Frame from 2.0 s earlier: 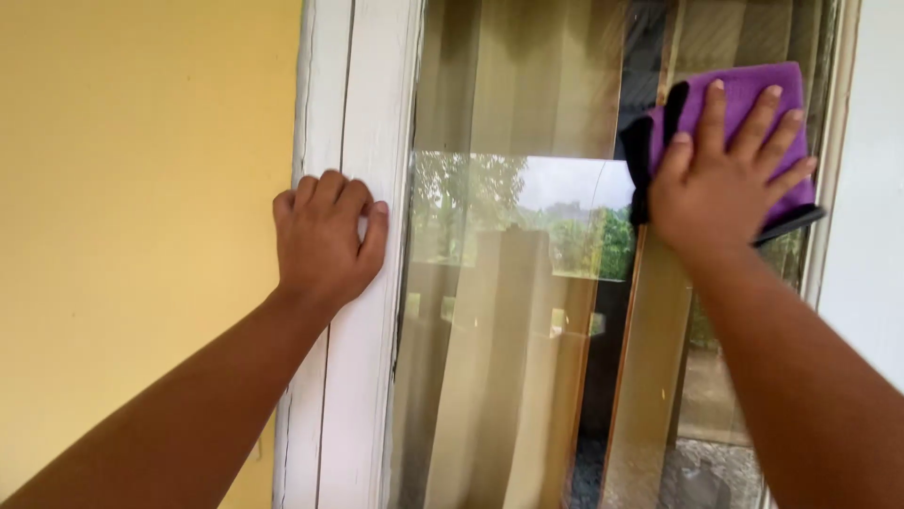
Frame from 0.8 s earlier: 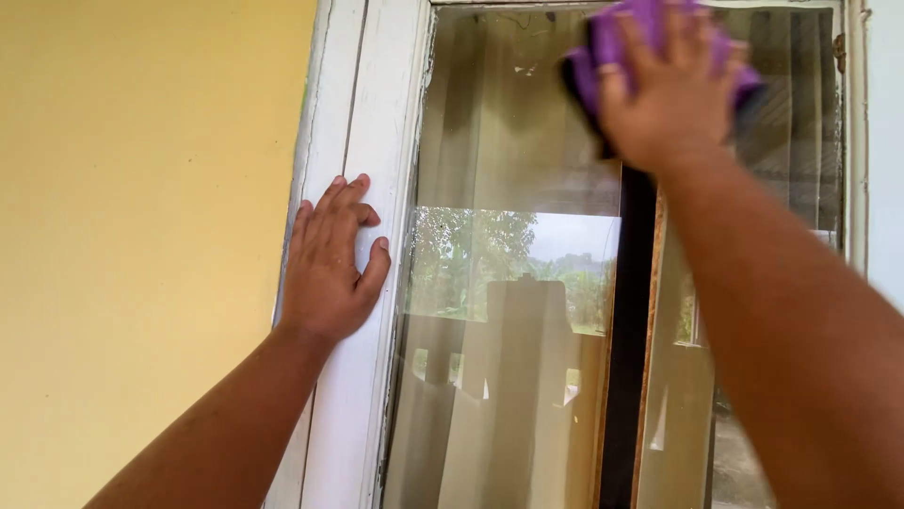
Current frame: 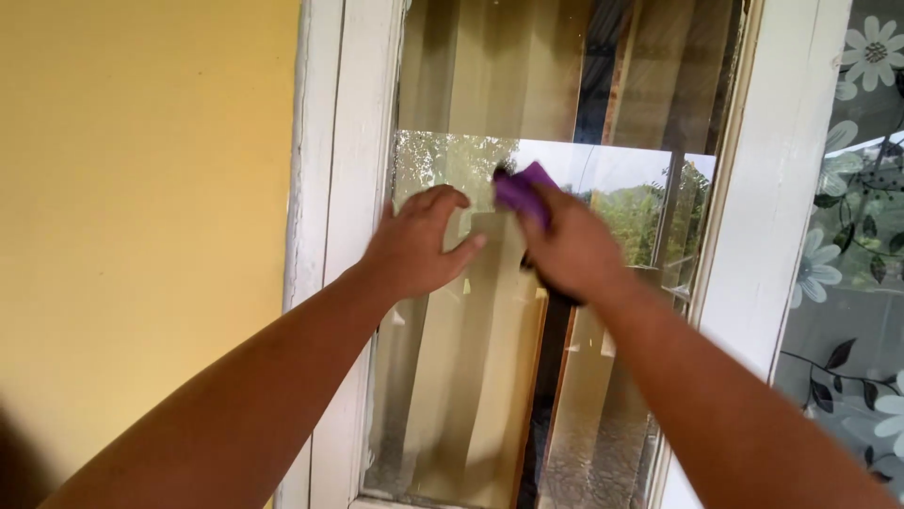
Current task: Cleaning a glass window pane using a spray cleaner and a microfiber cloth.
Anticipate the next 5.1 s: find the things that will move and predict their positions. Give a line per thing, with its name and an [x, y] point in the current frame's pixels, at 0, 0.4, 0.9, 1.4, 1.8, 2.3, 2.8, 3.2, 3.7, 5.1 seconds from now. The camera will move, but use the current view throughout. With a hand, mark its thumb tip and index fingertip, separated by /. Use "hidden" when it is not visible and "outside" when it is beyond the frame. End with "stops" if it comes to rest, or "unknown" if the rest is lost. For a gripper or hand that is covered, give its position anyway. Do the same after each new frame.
purple and gray microfiber cloth: [534, 219] [563, 181] [678, 221] outside hidden hidden hidden hidden hidden [741, 368]
left hand: [471, 244]/[461, 201] [591, 124]/[596, 189] [720, 204]/[701, 201] [737, 248]/[688, 195] unknown
right hand: [519, 209]/[531, 165] [580, 100]/[550, 166] [737, 155]/[672, 174] outside unknown

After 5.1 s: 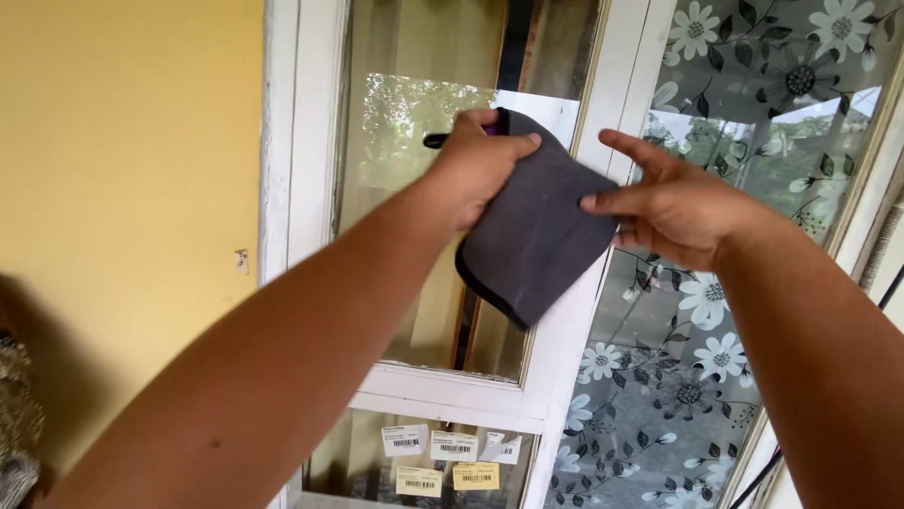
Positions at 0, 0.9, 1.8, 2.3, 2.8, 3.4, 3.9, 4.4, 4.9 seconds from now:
purple and gray microfiber cloth: [534, 219] [553, 138] [619, 115] [618, 134] [628, 99] [629, 117] [625, 173] [636, 134] [628, 172]
left hand: [535, 136]/[500, 115] [525, 91]/[570, 105] [550, 120]/[554, 84] [547, 132]/[549, 104] [542, 126]/[543, 106] [541, 142]/[545, 112] [540, 144]/[546, 113] [536, 144]/[543, 113] [534, 162]/[536, 123]
right hand: [588, 204]/[604, 154] [536, 112]/[558, 103] [592, 99]/[624, 65] [586, 125]/[618, 91] [600, 85]/[636, 48] [589, 107]/[625, 82] [593, 160]/[626, 126] [605, 105]/[652, 78] [593, 152]/[637, 122]

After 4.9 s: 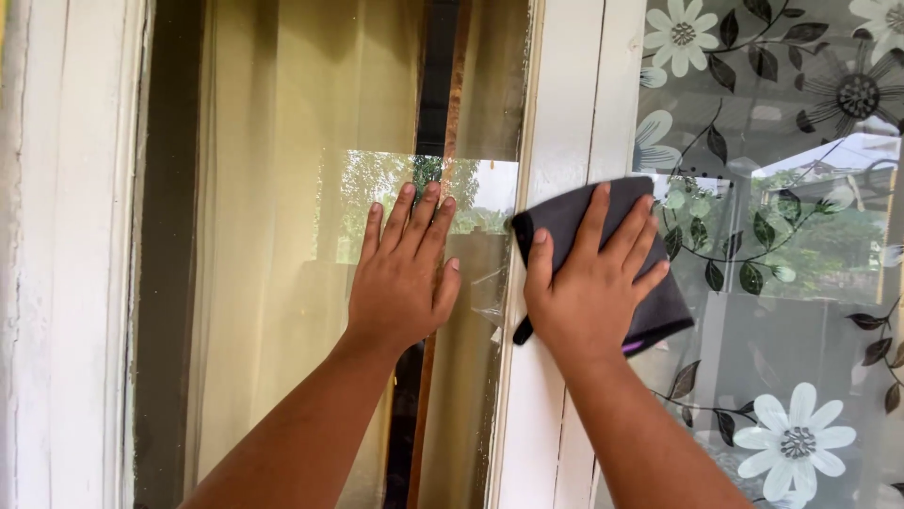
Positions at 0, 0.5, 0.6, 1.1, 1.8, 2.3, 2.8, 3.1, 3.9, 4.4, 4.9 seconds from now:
purple and gray microfiber cloth: [602, 269] [599, 263] [600, 268] [599, 253] [600, 256] [606, 206] [598, 296] [600, 226] [585, 246] [448, 273] [401, 255]
left hand: [450, 259]/[446, 200] [443, 265]/[447, 205] [441, 264]/[444, 207] [442, 266]/[447, 209] [441, 267]/[446, 210] [440, 266]/[446, 208] [441, 265]/[445, 205] [441, 265]/[444, 207] [442, 269]/[447, 212] [305, 272]/[315, 214] [214, 269]/[194, 202]
right hand: [541, 239]/[605, 190] [545, 232]/[610, 184] [542, 238]/[605, 191] [546, 224]/[610, 175] [544, 225]/[607, 174] [549, 175]/[611, 126] [532, 280]/[591, 222] [539, 197]/[602, 147] [514, 224]/[580, 172] [384, 285]/[404, 220] [360, 224]/[408, 180]

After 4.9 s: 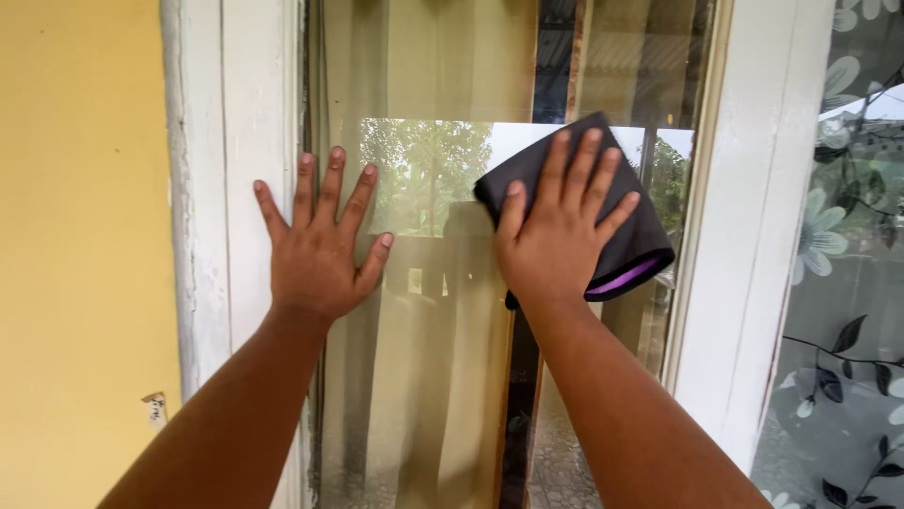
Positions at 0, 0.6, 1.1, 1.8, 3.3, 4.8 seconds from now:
purple and gray microfiber cloth: [575, 212] [560, 202] [614, 206] [562, 200] [584, 217] [601, 229]
right hand: [533, 183]/[584, 135] [495, 174]/[546, 122] [550, 194]/[591, 134] [498, 190]/[541, 130] [520, 237]/[533, 167] [545, 199]/[605, 154]

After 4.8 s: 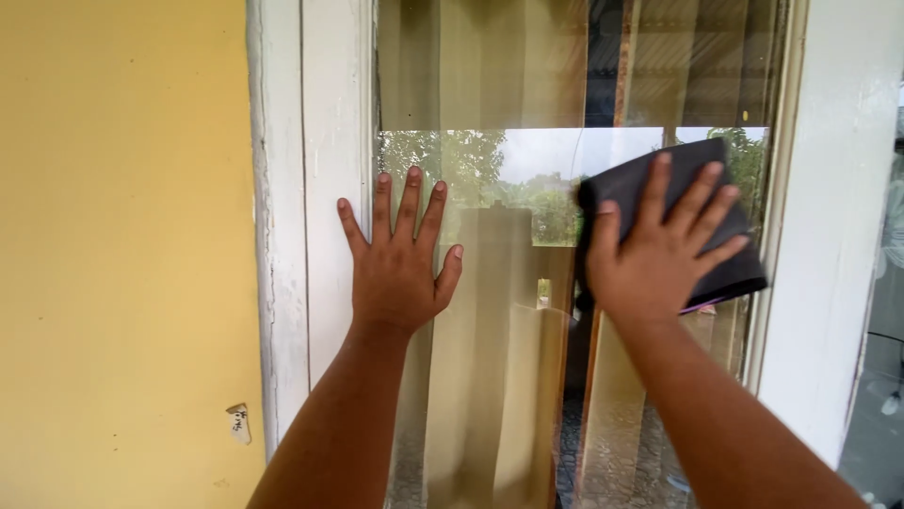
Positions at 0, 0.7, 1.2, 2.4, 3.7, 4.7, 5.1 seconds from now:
purple and gray microfiber cloth: [671, 229] [637, 207] [683, 198] [638, 257] [658, 253] [650, 234] [696, 269]
right hand: [612, 202]/[671, 154] [566, 200]/[609, 137] [615, 202]/[647, 136] [580, 300]/[573, 237] [589, 281]/[600, 216] [582, 251]/[597, 186] [633, 302]/[635, 237]

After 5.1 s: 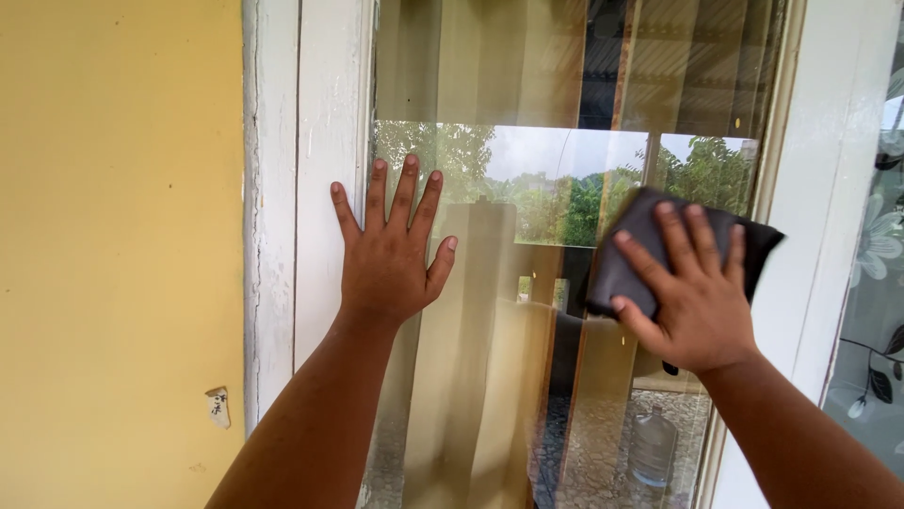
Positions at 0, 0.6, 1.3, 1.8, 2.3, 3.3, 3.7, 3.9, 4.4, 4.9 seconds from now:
purple and gray microfiber cloth: [682, 269] [624, 188] [637, 193] [656, 172] [664, 86] [643, 81] [626, 169] [619, 200] [617, 270] [613, 291]
left hand: [447, 238]/[433, 175] [447, 238]/[432, 174] [594, 184]/[595, 121] [652, 189]/[653, 122] [666, 95]/[630, 16] [642, 93]/[603, 25] [620, 188]/[580, 114] [615, 223]/[574, 151] [612, 292]/[568, 222] [601, 316]/[570, 244]
right hand: [620, 299]/[624, 235] [560, 215]/[566, 146] [562, 237]/[567, 170] [618, 192]/[632, 125] [631, 107]/[640, 24] [623, 86]/[654, 15] [605, 171]/[667, 107] [597, 205]/[661, 142] [598, 276]/[653, 212] [590, 305]/[640, 248]

